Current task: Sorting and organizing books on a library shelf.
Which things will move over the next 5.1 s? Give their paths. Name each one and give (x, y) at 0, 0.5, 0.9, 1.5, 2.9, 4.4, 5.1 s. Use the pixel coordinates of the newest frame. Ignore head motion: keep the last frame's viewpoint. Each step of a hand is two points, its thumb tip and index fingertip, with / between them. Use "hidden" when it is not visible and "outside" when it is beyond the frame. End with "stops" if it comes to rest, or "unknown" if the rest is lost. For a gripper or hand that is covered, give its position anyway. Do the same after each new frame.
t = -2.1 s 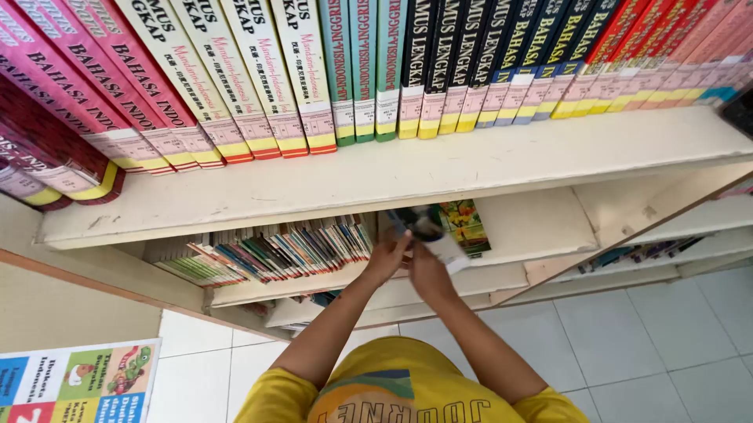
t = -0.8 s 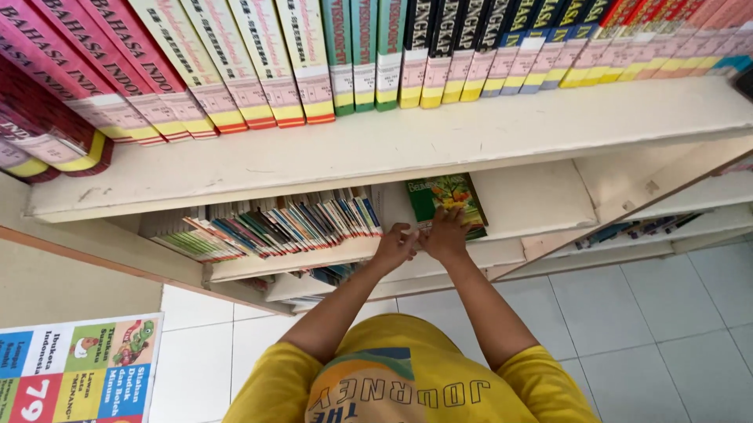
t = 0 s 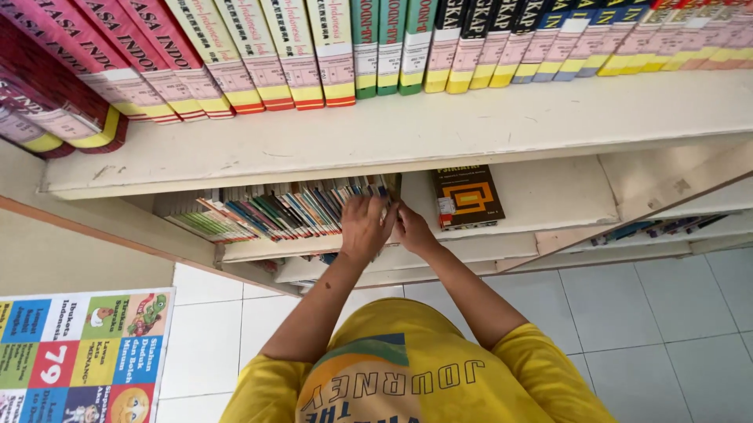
brown Psikiatri book: (468, 196) (468, 196) (468, 196) (448, 208) hidden hidden hidden
white kiwifruit book: hidden hidden hidden (481, 199) (447, 211) hidden hidden
green Rumput Laut book: hidden hidden hidden hidden (474, 200) (433, 198) (408, 192)
left hand: (396, 206)/(385, 201) (387, 210)/(383, 180) (387, 204)/(386, 179) (434, 206)/(425, 207) (431, 219)/(418, 218) (427, 208)/(419, 208) (410, 203)/(403, 205)
right hand: (394, 220)/(392, 206) (378, 222)/(389, 188) (378, 217)/(388, 187) (425, 228)/(431, 221) (424, 249)/(434, 217) (428, 234)/(430, 210) (412, 220)/(409, 186)

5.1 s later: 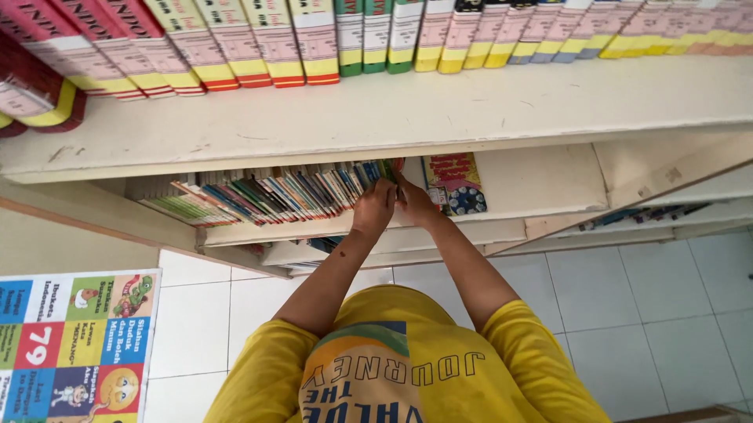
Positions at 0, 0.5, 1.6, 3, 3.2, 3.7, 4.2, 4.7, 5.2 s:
pink, yellow and blue book: (454, 184) (456, 178) hidden hidden hidden hidden (409, 172) (462, 182) (466, 176)
teal Child Health book: hidden (425, 171) (459, 184) (403, 181) (417, 185) (462, 179) (477, 165) (477, 165) hidden
left hand: (396, 188)/(389, 190) (435, 197)/(426, 195) (429, 219)/(426, 209) (411, 208)/(397, 194) (436, 211)/(420, 204) (427, 218)/(424, 206) (404, 222)/(400, 193) (445, 197)/(441, 201) (431, 208)/(426, 200)
right hand: (399, 205)/(396, 169) (426, 207)/(445, 181) (434, 207)/(447, 184) (406, 210)/(401, 183) (428, 220)/(427, 211) (433, 212)/(443, 183) (408, 193)/(402, 171) (445, 215)/(446, 195) (431, 190)/(442, 167)

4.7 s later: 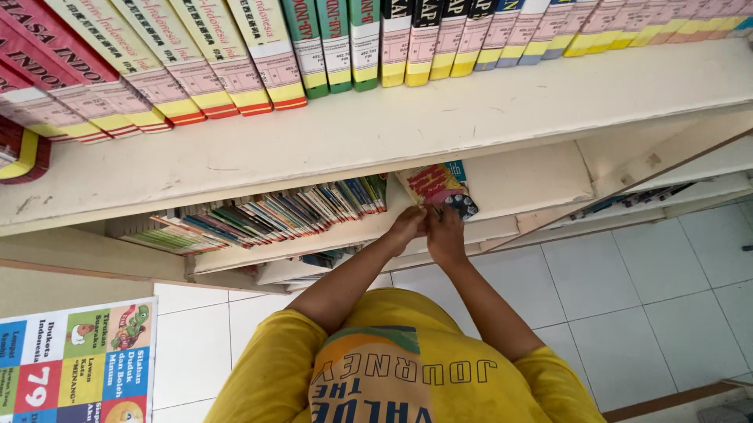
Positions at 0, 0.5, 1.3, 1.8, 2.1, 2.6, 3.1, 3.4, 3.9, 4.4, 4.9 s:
white kiwifruit book: hidden hidden hidden hidden hidden hidden hidden (372, 199) (440, 194) (451, 189) (451, 189)
green Rumput Laut book: hidden hidden (381, 191) (435, 186) (437, 184) (434, 181) (438, 186) (438, 186) hidden hidden hidden
pink, yellow and blue book: (438, 192) (441, 186) (456, 185) (456, 185) hidden hidden hidden hidden hidden hidden hidden
left hand: (427, 206)/(425, 209) (413, 218)/(409, 210) (403, 224)/(392, 203) (427, 200)/(415, 187) (427, 204)/(412, 188) (424, 210)/(416, 190) (388, 223)/(378, 210) (389, 232)/(372, 209) (419, 210)/(408, 194) (393, 226)/(387, 208) (388, 221)/(369, 207)
right hand: (428, 224)/(428, 204) (413, 200)/(422, 176) (373, 209)/(379, 199) (426, 214)/(436, 191) (429, 197)/(452, 167) (430, 189)/(450, 168) (359, 193)/(373, 162) (377, 213)/(378, 198) (443, 212)/(469, 199) (392, 196)/(396, 167) (361, 233)/(363, 205)

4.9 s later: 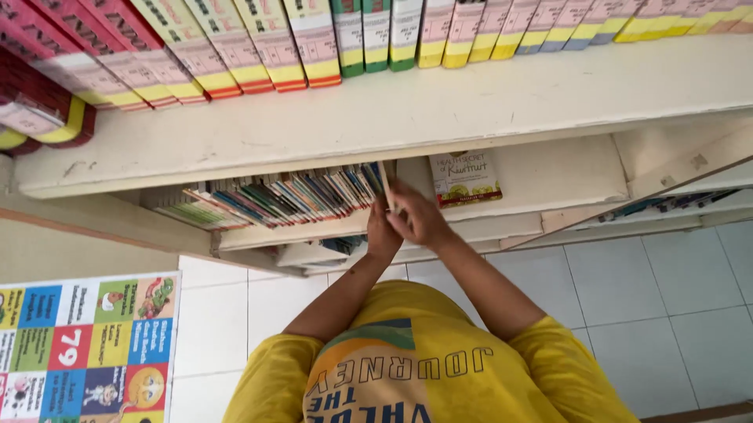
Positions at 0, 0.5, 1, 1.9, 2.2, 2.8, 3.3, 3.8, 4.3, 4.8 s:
white pregnancy book with dark round picture: hidden hidden hidden hidden hidden hidden (410, 191) (463, 177) (470, 177) (470, 177)
green book with yellow-orange picture: hidden hidden hidden (404, 194) (461, 185) (471, 178) (471, 178) hidden hidden hidden
brown Psikiatri book: (387, 188) (448, 186) (454, 178) (464, 178) hidden hidden hidden hidden hidden hidden
left hand: (406, 208)/(388, 193) (424, 191)/(423, 186) (428, 214)/(425, 189) (400, 210)/(401, 214) (422, 194)/(424, 192) (398, 212)/(386, 199) (401, 209)/(393, 208) (441, 187)/(430, 173) (412, 213)/(408, 201) (390, 207)/(381, 212)
right hand: (380, 218)/(383, 190) (456, 219)/(436, 201) (438, 198)/(442, 180) (412, 241)/(408, 216) (456, 215)/(440, 197) (367, 196)/(369, 159) (416, 244)/(415, 220) (481, 188)/(465, 172) (383, 194)/(385, 153) (393, 255)/(395, 219)

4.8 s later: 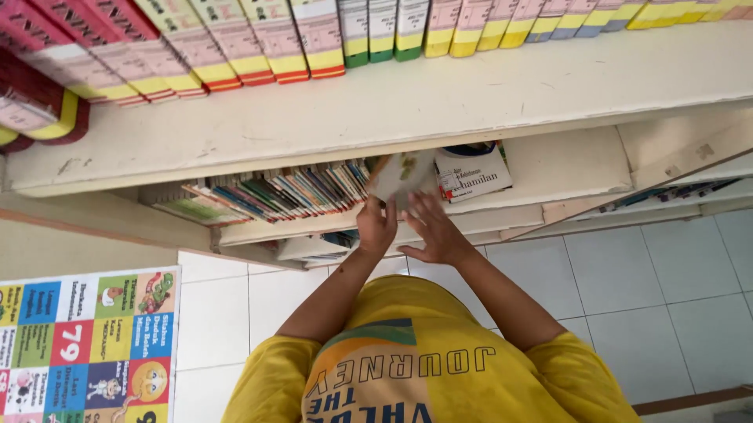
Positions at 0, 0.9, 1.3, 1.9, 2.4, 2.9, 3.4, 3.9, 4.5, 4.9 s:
white kiwifruit book: (404, 179) (467, 168) (472, 167) (472, 167) (472, 167) hidden hidden hidden hidden hidden
light blue book with goats: hidden hidden hidden (394, 181) (477, 174) (487, 166) (467, 170) (464, 171) (464, 171) hidden
white book with child photo: hidden hidden hidden hidden hidden hidden hidden hidden (458, 181) (467, 165)
left hand: (394, 200)/(386, 205) (442, 160)/(438, 156) (426, 198)/(424, 182) (392, 196)/(382, 200) (439, 166)/(442, 171) (442, 199)/(436, 179) (413, 211)/(408, 197) (383, 207)/(367, 196) (441, 195)/(426, 170) (431, 209)/(430, 181)
right hand: (398, 248)/(400, 212) (457, 191)/(468, 159) (411, 189)/(389, 155) (400, 239)/(396, 213) (474, 222)/(462, 211) (478, 198)/(471, 172) (442, 201)/(453, 171) (355, 208)/(354, 174) (467, 210)/(455, 196) (454, 174)/(460, 156)

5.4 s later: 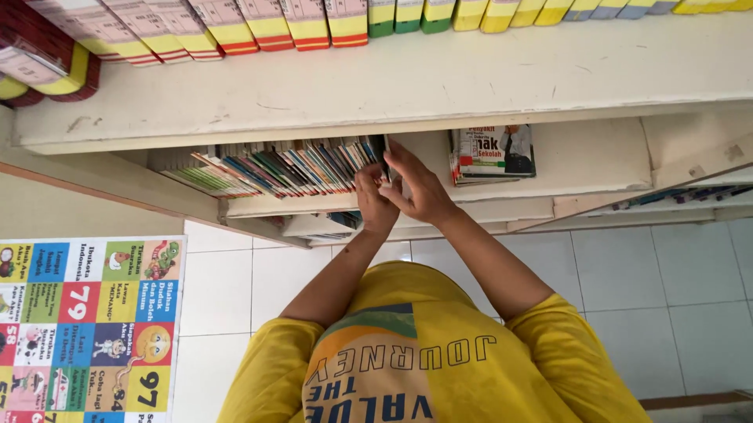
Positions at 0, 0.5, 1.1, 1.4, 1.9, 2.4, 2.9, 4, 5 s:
white Pala book with nutmeg picture: (387, 160) (471, 169) (500, 154) (500, 154) (500, 154) hidden hidden hidden hidden
green book with foliage photos: hidden hidden hidden hidden (431, 160) (490, 155) (508, 149) (508, 149) hidden
orange Kaya book: hidden hidden hidden hidden hidden hidden hidden (456, 168) (483, 159)
left hand: (398, 177)/(381, 169) (442, 146)/(434, 137) (433, 186)/(427, 163) (399, 189)/(385, 184) (397, 146)/(396, 151) (449, 170)/(444, 141) (398, 175)/(387, 167) (414, 132)/(412, 131) (386, 178)/(362, 167)
right hand: (379, 191)/(382, 153) (477, 194)/(460, 179) (401, 183)/(404, 136) (376, 179)/(381, 137) (427, 186)/(417, 163) (469, 186)/(476, 146) (370, 171)/(366, 134) (435, 212)/(428, 179) (365, 185)/(362, 145)

